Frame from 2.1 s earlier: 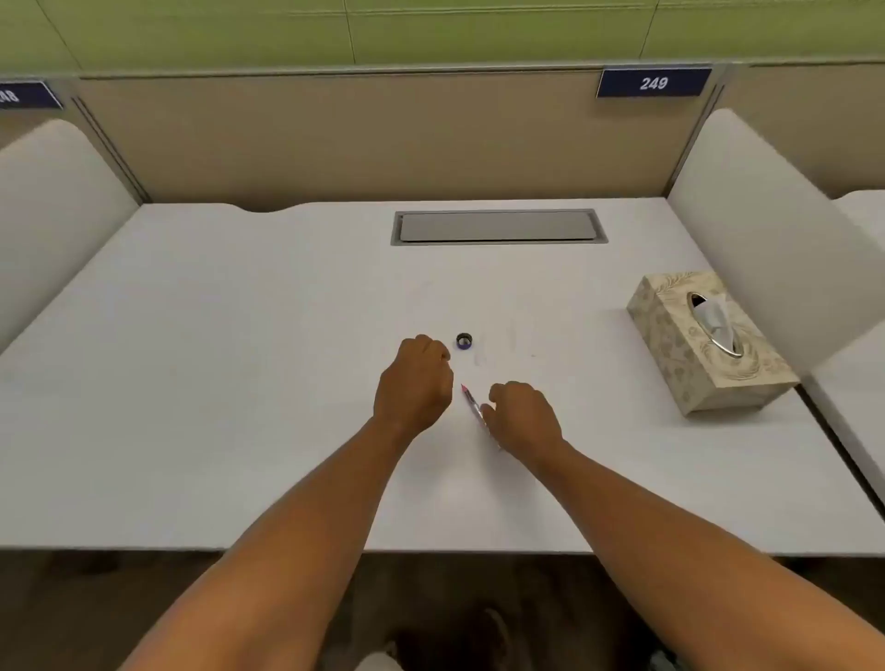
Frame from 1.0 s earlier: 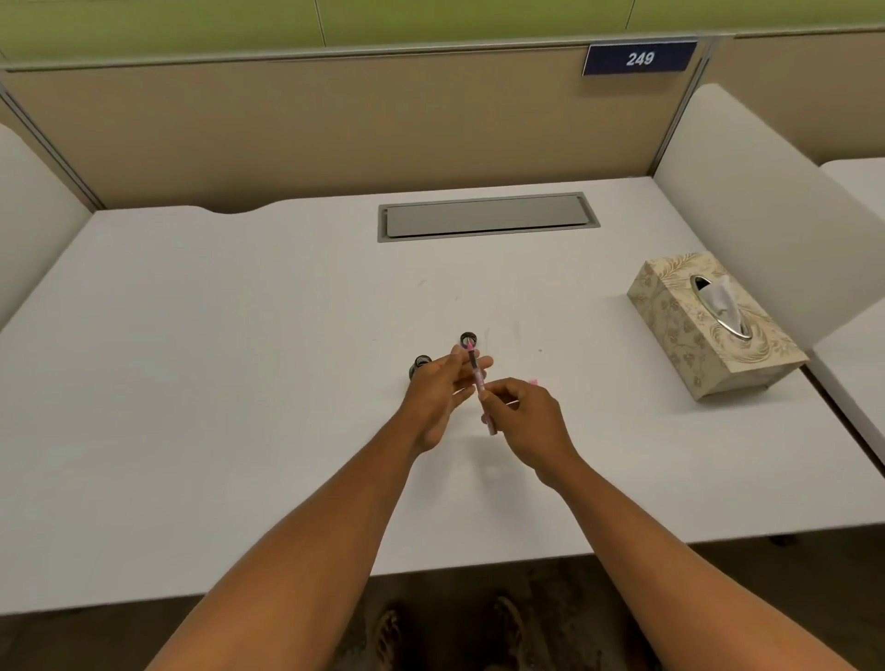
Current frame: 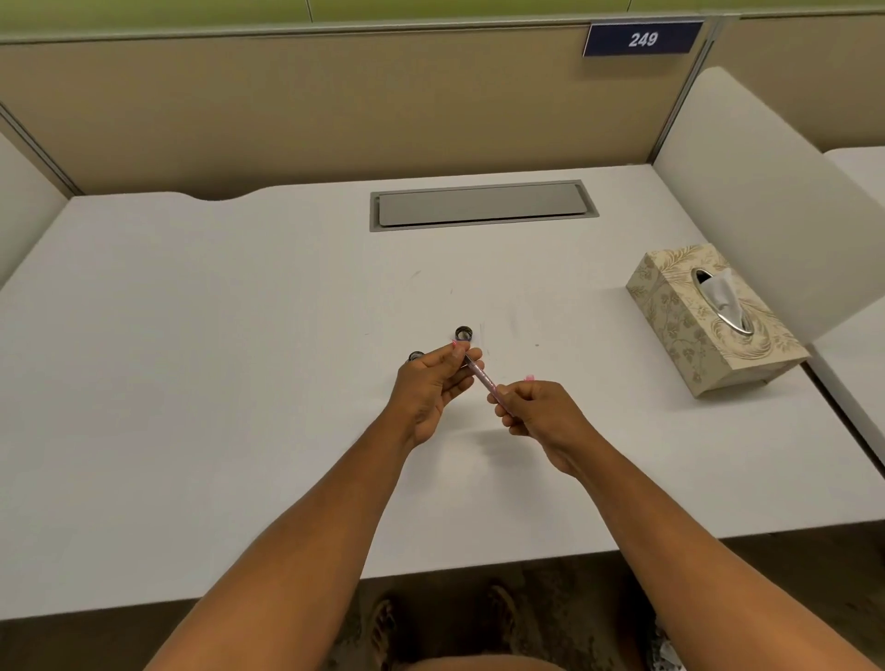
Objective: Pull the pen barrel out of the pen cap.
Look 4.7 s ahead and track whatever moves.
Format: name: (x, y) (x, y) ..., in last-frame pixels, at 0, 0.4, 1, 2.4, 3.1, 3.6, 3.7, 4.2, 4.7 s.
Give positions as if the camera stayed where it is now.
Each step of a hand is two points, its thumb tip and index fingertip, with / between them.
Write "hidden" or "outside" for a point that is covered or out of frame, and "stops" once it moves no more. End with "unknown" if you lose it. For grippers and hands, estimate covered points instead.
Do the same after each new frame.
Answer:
translucent pink pen barrel: (491, 387) (494, 391) (485, 382) (494, 389) (502, 403) (501, 404) stops
left hand: (462, 349)/(474, 347) (456, 348)/(469, 343) (457, 346)/(467, 344) (463, 349)/(474, 352) (468, 360)/(479, 363) stops
right hand: (499, 388)/(489, 403) (499, 374)/(473, 400) (487, 376)/(474, 392) (494, 395)/(492, 399) (502, 385)/(486, 407) (506, 381)/(487, 408) (503, 388)/(485, 413) stops

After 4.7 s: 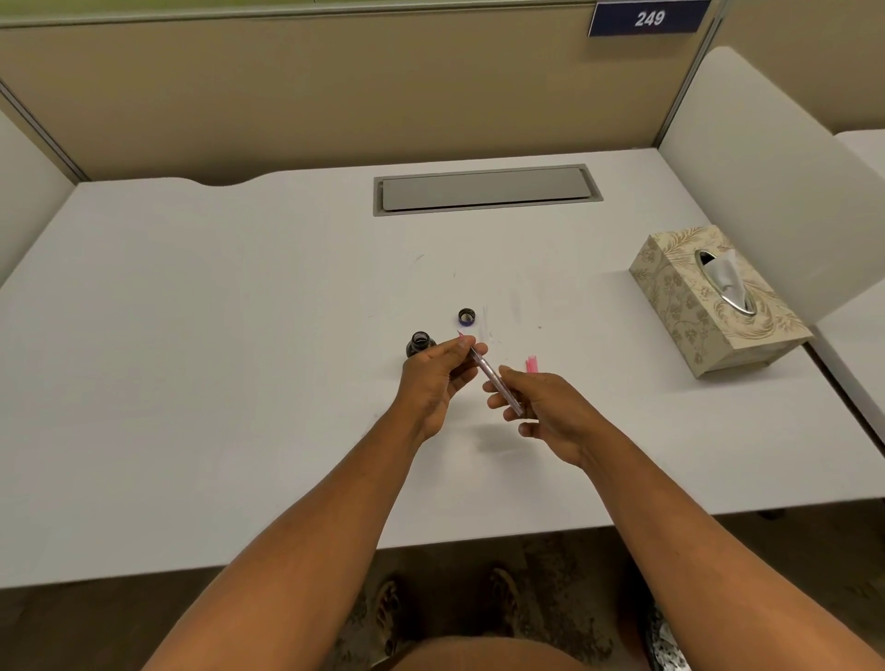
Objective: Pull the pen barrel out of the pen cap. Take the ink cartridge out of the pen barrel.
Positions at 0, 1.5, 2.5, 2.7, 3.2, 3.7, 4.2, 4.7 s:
translucent pink pen barrel: (502, 387) (501, 397) (524, 428) (539, 431) (503, 391) (499, 390) (511, 414) (511, 414)
ink cartridge with nib and red end: (472, 350) (471, 357) (476, 374) (472, 372) (466, 378) (459, 382) (455, 373) (435, 353)
left hand: (467, 342)/(479, 343) (466, 348)/(476, 351) (458, 350)/(463, 351) (447, 344)/(451, 347) (445, 352)/(450, 353) (437, 357)/(445, 356) (431, 347)/(439, 348) (413, 333)/(424, 336)
right hand: (501, 367)/(484, 391) (500, 375)/(486, 394) (508, 404)/(502, 418) (527, 415)/(526, 426) (504, 391)/(511, 406) (502, 385)/(510, 403) (484, 356)/(481, 374) (449, 367)/(450, 371)

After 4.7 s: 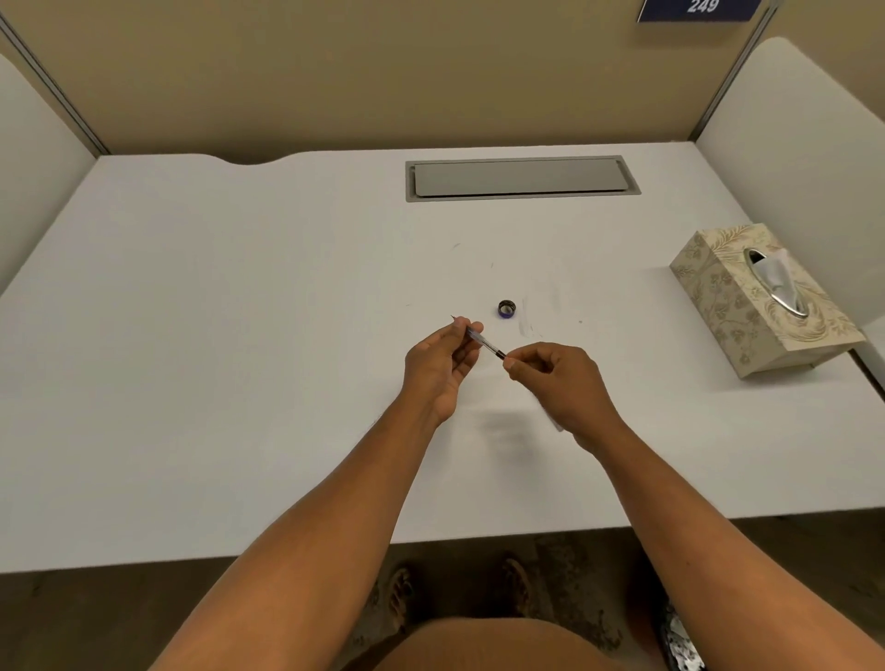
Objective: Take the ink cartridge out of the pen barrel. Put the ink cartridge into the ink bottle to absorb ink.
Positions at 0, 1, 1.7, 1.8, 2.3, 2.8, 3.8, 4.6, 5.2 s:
ink cartridge with nib and red end: (488, 344) (495, 335) (493, 317) (488, 315) (481, 306) (478, 305) stops
left hand: (464, 323)/(474, 327) (484, 323)/(489, 333) (442, 282)/(452, 286) (454, 281)/(463, 277) (472, 313)/(485, 311) (468, 319)/(479, 316) stops
right hand: (505, 359)/(505, 364) (520, 344)/(511, 341) (524, 303)/(515, 305) (514, 296)/(507, 298) (503, 280)/(495, 282) (491, 276)/(483, 276) (484, 284)/(478, 283) (487, 287)/(483, 290) (486, 287)/(484, 292)

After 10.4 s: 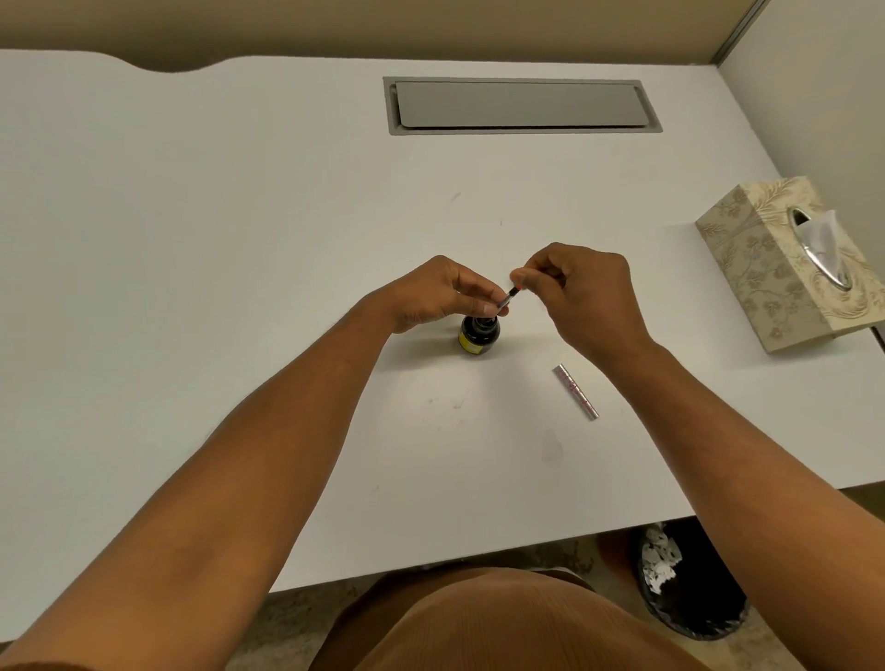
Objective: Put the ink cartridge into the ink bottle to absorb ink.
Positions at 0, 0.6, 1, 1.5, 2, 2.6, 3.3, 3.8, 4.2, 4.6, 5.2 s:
right hand: (518, 269)/(526, 279) (521, 273)/(525, 282) (514, 274)/(529, 287) (514, 272)/(535, 291) (517, 272)/(536, 292) (518, 272)/(534, 289) (526, 277)/(519, 273) (523, 275)/(530, 288) (519, 273)/(535, 290) (532, 283)/(528, 281) (524, 281)/(543, 299)

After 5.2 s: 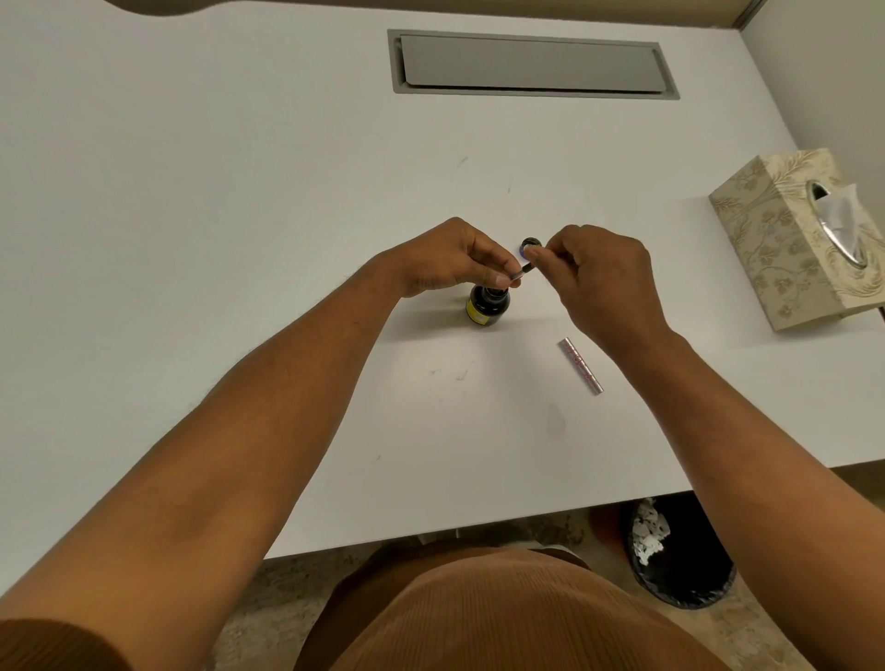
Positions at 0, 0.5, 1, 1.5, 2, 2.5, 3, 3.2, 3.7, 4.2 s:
right hand: (537, 247)/(555, 267) (533, 254)/(540, 252) (546, 255)/(542, 256) (539, 252)/(551, 272) (551, 264)/(540, 248) (547, 256)/(540, 257) (541, 255)/(546, 268) (539, 250)/(546, 266) (549, 257)/(536, 249) (546, 253)/(538, 257)

